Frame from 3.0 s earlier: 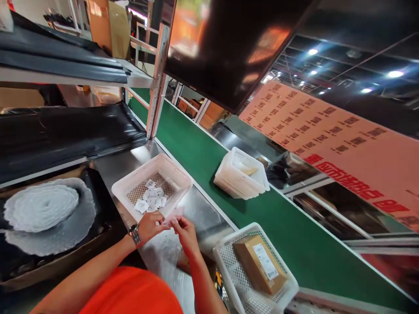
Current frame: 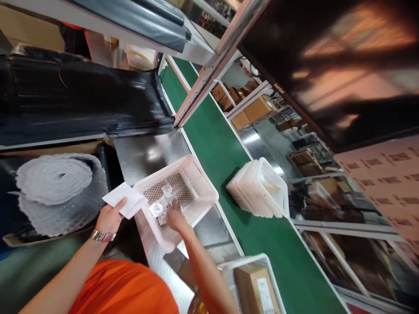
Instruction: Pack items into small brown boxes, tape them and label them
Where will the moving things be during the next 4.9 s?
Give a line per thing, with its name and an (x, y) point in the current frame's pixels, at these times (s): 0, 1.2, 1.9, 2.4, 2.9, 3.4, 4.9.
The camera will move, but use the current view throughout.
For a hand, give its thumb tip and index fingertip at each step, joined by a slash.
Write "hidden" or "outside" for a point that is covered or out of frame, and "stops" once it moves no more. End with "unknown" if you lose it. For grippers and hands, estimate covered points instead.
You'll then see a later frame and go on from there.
pinkish-white pouch: (124, 200) (124, 201) (131, 201) (131, 201) (135, 200) (136, 201) (140, 202)
bunch of small white packets: (163, 203) (165, 209) (164, 210) (163, 207) (163, 219) (169, 213) (159, 217)
left hand: (129, 199)/(126, 195) (128, 200)/(125, 197) (136, 199)/(132, 198) (137, 200)/(131, 199) (142, 200)/(136, 198) (144, 201)/(137, 200) (148, 203)/(142, 200)
right hand: (167, 215)/(168, 205) (164, 218)/(162, 217) (165, 223)/(163, 203) (164, 221)/(165, 200) (164, 225)/(165, 217) (172, 220)/(172, 216) (163, 228)/(158, 216)

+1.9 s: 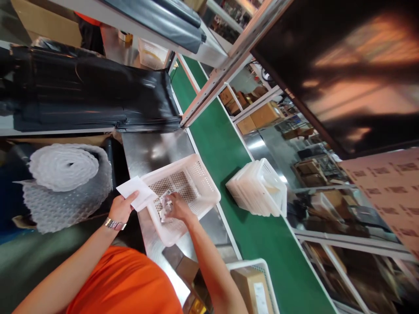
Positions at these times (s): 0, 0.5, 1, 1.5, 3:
pinkish-white pouch: (137, 193) (137, 192) (141, 191) (142, 193) (146, 194)
bunch of small white packets: (166, 205) (166, 203) (165, 214) (171, 209) (162, 212)
left hand: (142, 191)/(138, 190) (143, 191)/(137, 190) (148, 192)/(142, 190) (149, 193)/(143, 192) (153, 195)/(147, 193)
right hand: (166, 218)/(165, 199) (165, 216)/(167, 196) (166, 220)/(167, 212) (174, 215)/(173, 212) (164, 222)/(161, 211)

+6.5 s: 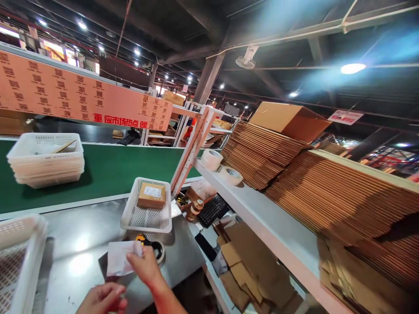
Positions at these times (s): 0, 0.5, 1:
pinkish-white pouch: hidden (127, 280) (118, 270)

